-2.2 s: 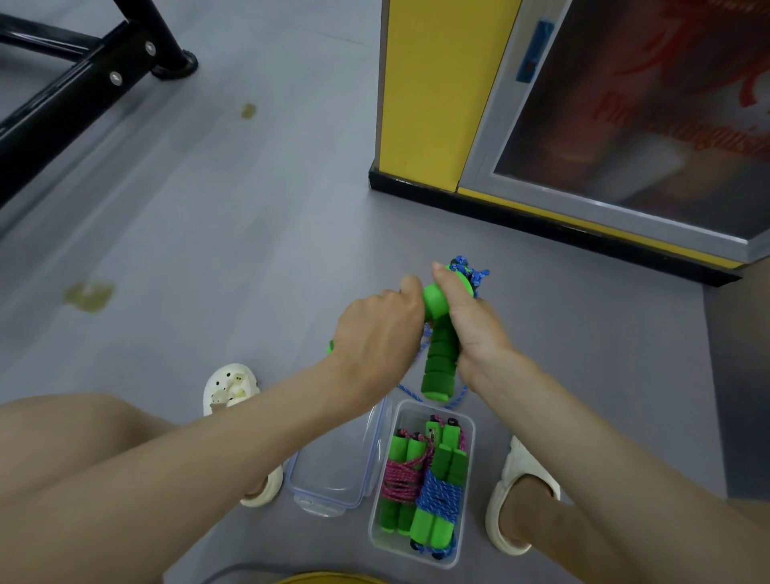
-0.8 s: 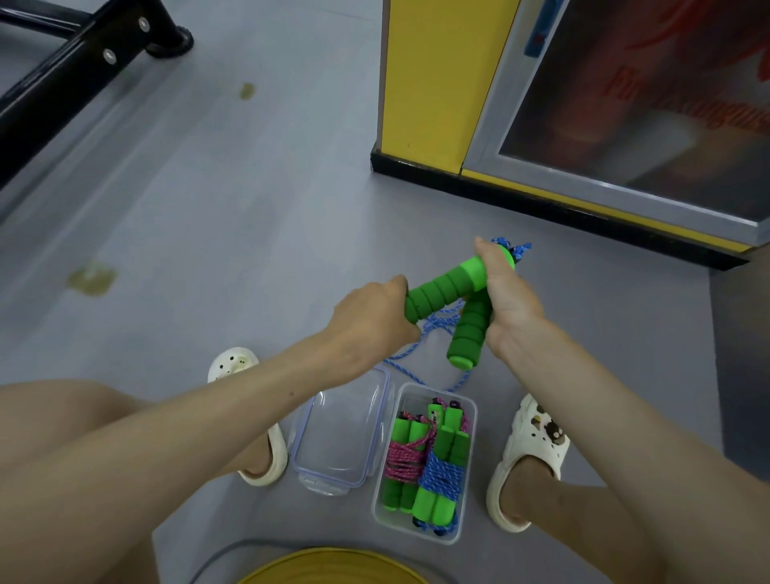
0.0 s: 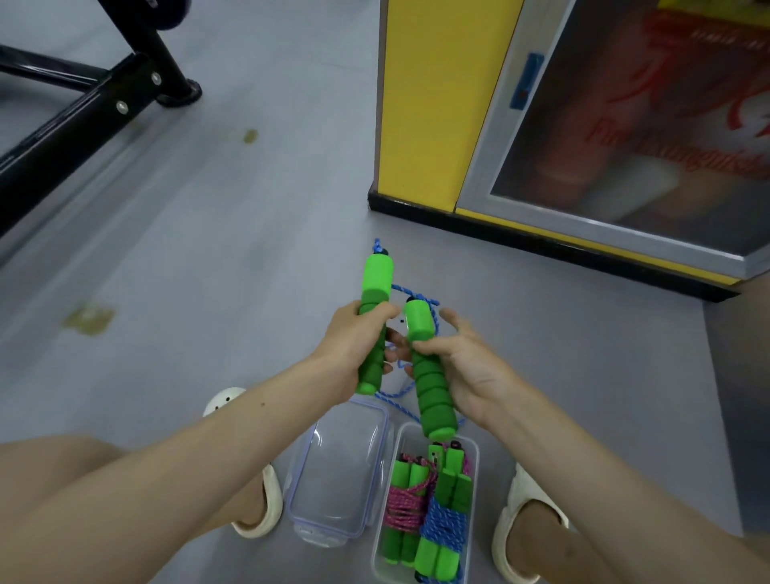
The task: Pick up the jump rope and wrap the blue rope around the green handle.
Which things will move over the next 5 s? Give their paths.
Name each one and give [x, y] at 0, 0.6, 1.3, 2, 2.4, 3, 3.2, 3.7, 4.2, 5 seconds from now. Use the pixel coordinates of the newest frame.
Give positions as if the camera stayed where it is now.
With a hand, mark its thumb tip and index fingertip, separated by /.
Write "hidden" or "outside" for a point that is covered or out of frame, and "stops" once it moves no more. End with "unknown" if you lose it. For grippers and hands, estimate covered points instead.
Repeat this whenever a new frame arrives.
blue jump rope with green handles: [419, 337] [395, 362] [417, 331] [414, 340] [418, 343] [410, 344] [411, 336] [415, 320] [406, 318] [402, 321]
left hand: [399, 308]/[396, 314] [379, 270]/[377, 271] [428, 344]/[433, 331] [432, 359]/[439, 344] [442, 367]/[447, 362] [429, 338]/[444, 347] [430, 332]/[446, 342] [442, 337]/[448, 328] [432, 312]/[442, 317] [425, 315]/[432, 312]
right hand: [408, 349]/[432, 303] [405, 393]/[392, 380] [448, 290]/[434, 300] [473, 273]/[447, 302] [468, 312]/[460, 278] [444, 324]/[439, 312] [454, 308]/[446, 299] [457, 310]/[458, 301] [452, 304]/[455, 292] [433, 324]/[440, 315]

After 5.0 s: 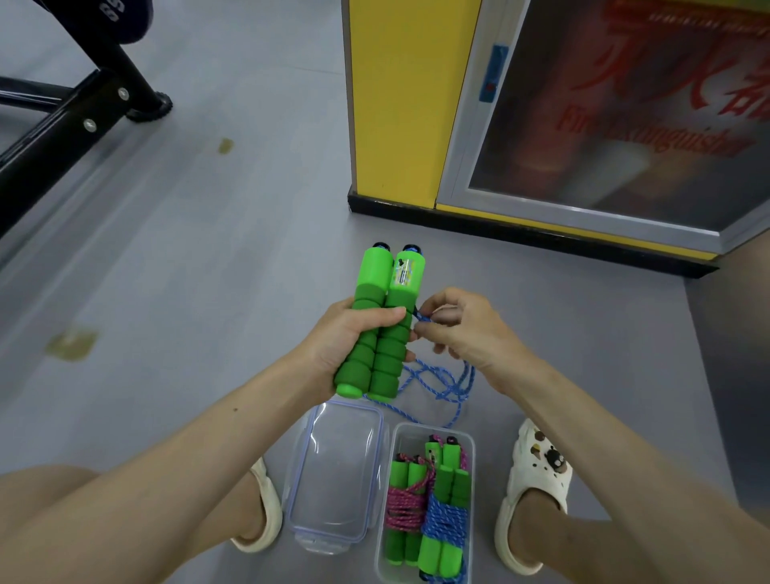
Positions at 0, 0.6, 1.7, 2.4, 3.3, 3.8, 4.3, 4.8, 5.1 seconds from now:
blue jump rope with green handles: [383, 323] [386, 307] [415, 336] [430, 330] [410, 299] [432, 305] [430, 321] [431, 305] [415, 294]
left hand: [405, 315]/[411, 312] [403, 318]/[384, 304] [435, 326]/[436, 344] [450, 347]/[451, 336] [412, 322]/[392, 307] [376, 354]/[393, 317] [442, 303]/[424, 316] [437, 337]/[431, 319] [415, 329]/[401, 307]
right hand: [414, 324]/[420, 314] [410, 326]/[405, 331] [428, 278]/[426, 318] [465, 265]/[424, 293] [431, 320]/[427, 338] [428, 303]/[421, 328] [459, 289]/[445, 325] [479, 279]/[442, 323] [446, 333]/[445, 334]

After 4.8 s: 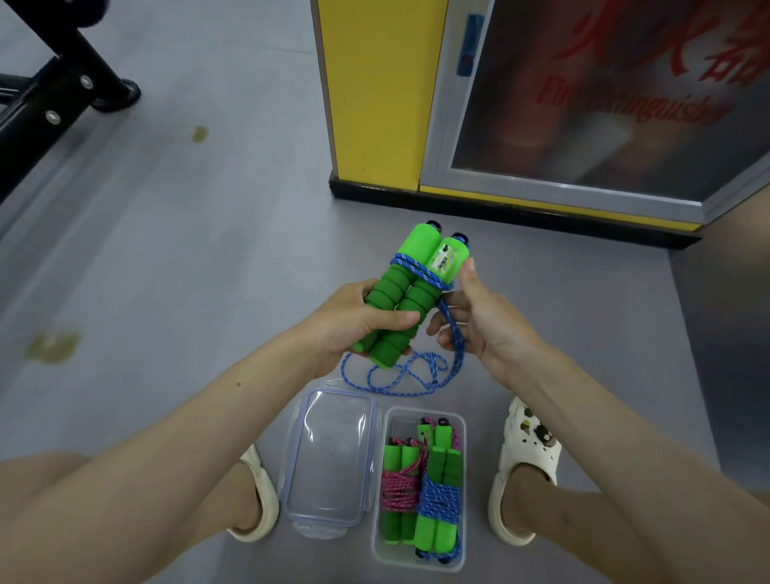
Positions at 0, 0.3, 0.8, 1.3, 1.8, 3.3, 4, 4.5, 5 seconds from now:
blue jump rope with green handles: [411, 289] [395, 279] [398, 276] [412, 282] [428, 281] [406, 267] [429, 281] [401, 278] [385, 265]
left hand: [418, 321]/[412, 303] [397, 314]/[382, 292] [391, 303]/[372, 273] [348, 340]/[372, 283] [425, 310]/[413, 268] [360, 316]/[380, 250] [426, 314]/[421, 262] [404, 313]/[406, 301] [378, 298]/[362, 266]
right hand: [459, 260]/[423, 306] [428, 316]/[427, 317] [423, 304]/[412, 318] [414, 305]/[399, 315] [434, 266]/[435, 303] [416, 295]/[410, 310] [435, 266]/[433, 302] [418, 266]/[415, 306] [406, 299]/[402, 320]

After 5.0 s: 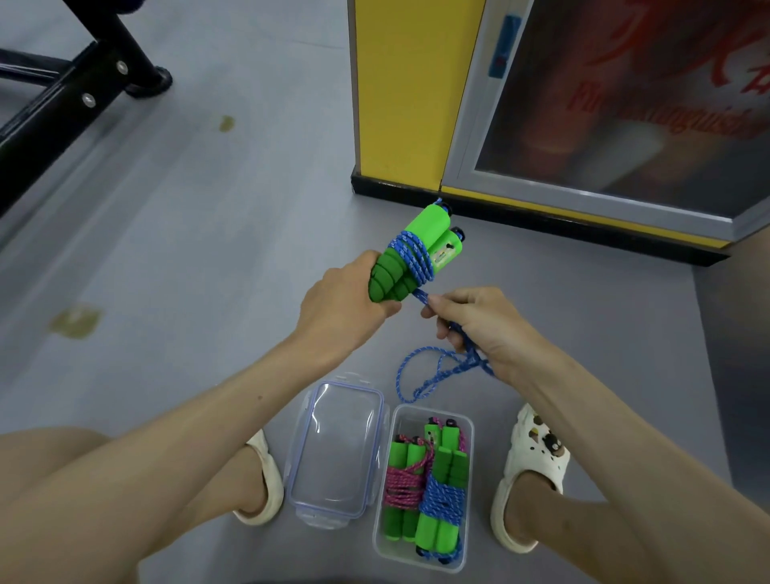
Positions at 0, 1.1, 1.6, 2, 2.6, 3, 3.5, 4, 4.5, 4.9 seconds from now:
blue jump rope with green handles: [408, 261] [446, 272] [417, 267] [410, 263] [420, 274] [438, 288] [424, 274] [418, 270] [427, 269] [450, 272]
left hand: [399, 294]/[384, 261] [433, 272]/[424, 248] [416, 295]/[411, 281] [406, 293]/[401, 270] [384, 314]/[391, 261] [418, 324]/[426, 271] [423, 295]/[428, 299] [410, 303]/[405, 278] [410, 287]/[405, 245] [397, 307]/[420, 259]
right hand: [426, 297]/[422, 317] [448, 261]/[449, 298] [424, 266]/[414, 304] [432, 294]/[419, 309] [422, 300]/[407, 317] [437, 268]/[432, 301] [433, 267]/[418, 300] [427, 307]/[418, 320] [425, 292]/[413, 319] [430, 263]/[420, 306]

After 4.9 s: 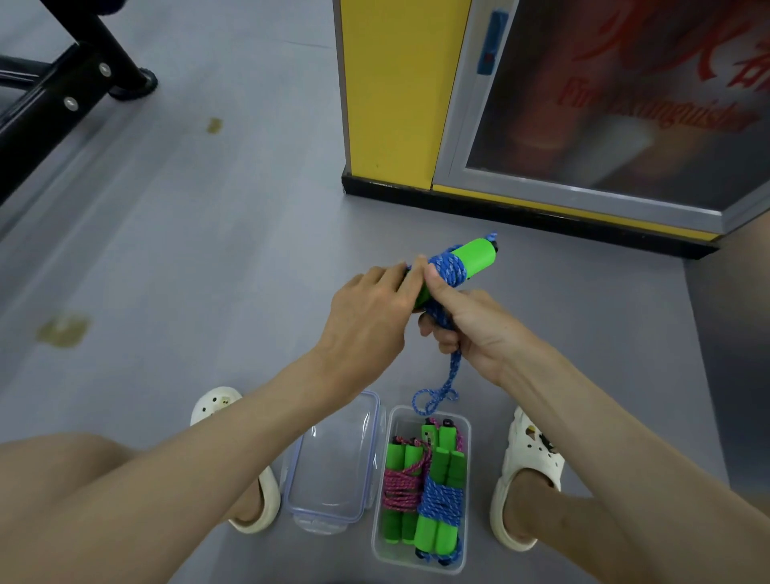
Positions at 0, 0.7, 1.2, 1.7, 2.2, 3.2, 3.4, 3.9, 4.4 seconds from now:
blue jump rope with green handles: [443, 272] [414, 269] [415, 265] [416, 263] [429, 264] [443, 268] [429, 270] [407, 263] [416, 265]
left hand: [390, 308]/[412, 260] [417, 290]/[405, 282] [415, 294]/[397, 258] [409, 285]/[380, 261] [377, 309]/[397, 249] [407, 319]/[427, 261] [410, 270]/[389, 243] [400, 298]/[391, 275] [402, 284]/[392, 244]
right hand: [422, 263]/[413, 307] [416, 277]/[410, 313] [420, 304]/[415, 317] [413, 308]/[411, 318] [420, 300]/[409, 310] [434, 271]/[434, 301] [425, 280]/[423, 311] [411, 314]/[410, 320] [414, 300]/[405, 323]

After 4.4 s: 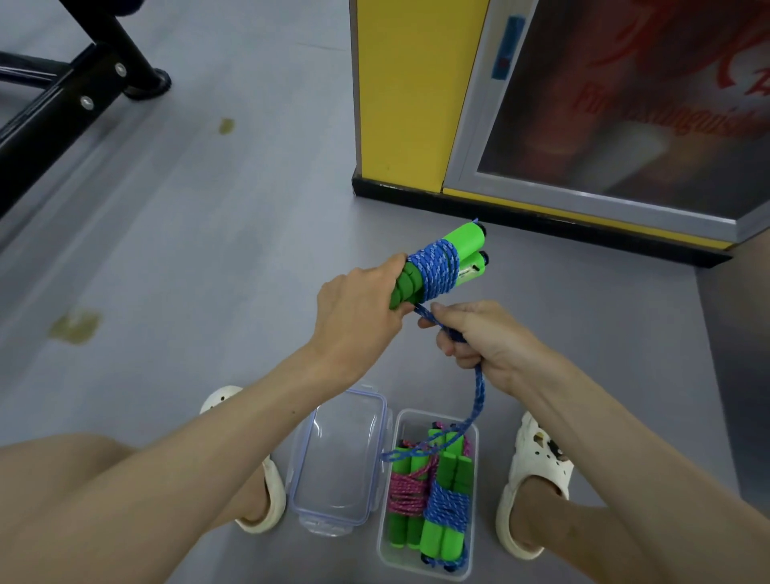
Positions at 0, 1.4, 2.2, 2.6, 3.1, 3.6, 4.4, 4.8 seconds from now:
blue jump rope with green handles: [431, 270] [467, 290] [393, 276] [407, 276] [390, 258] [407, 277] [427, 284] [433, 291]
left hand: [417, 288]/[407, 249] [422, 340]/[441, 281] [406, 297]/[390, 281] [410, 299]/[393, 258] [386, 273]/[370, 233] [400, 295]/[386, 253] [378, 300]/[411, 251] [444, 313]/[423, 258]
right hand: [428, 305]/[418, 328] [450, 282]/[451, 320] [407, 319]/[413, 334] [417, 324]/[413, 339] [428, 319]/[423, 339] [425, 322]/[422, 346] [441, 279]/[442, 305] [447, 278]/[462, 296]

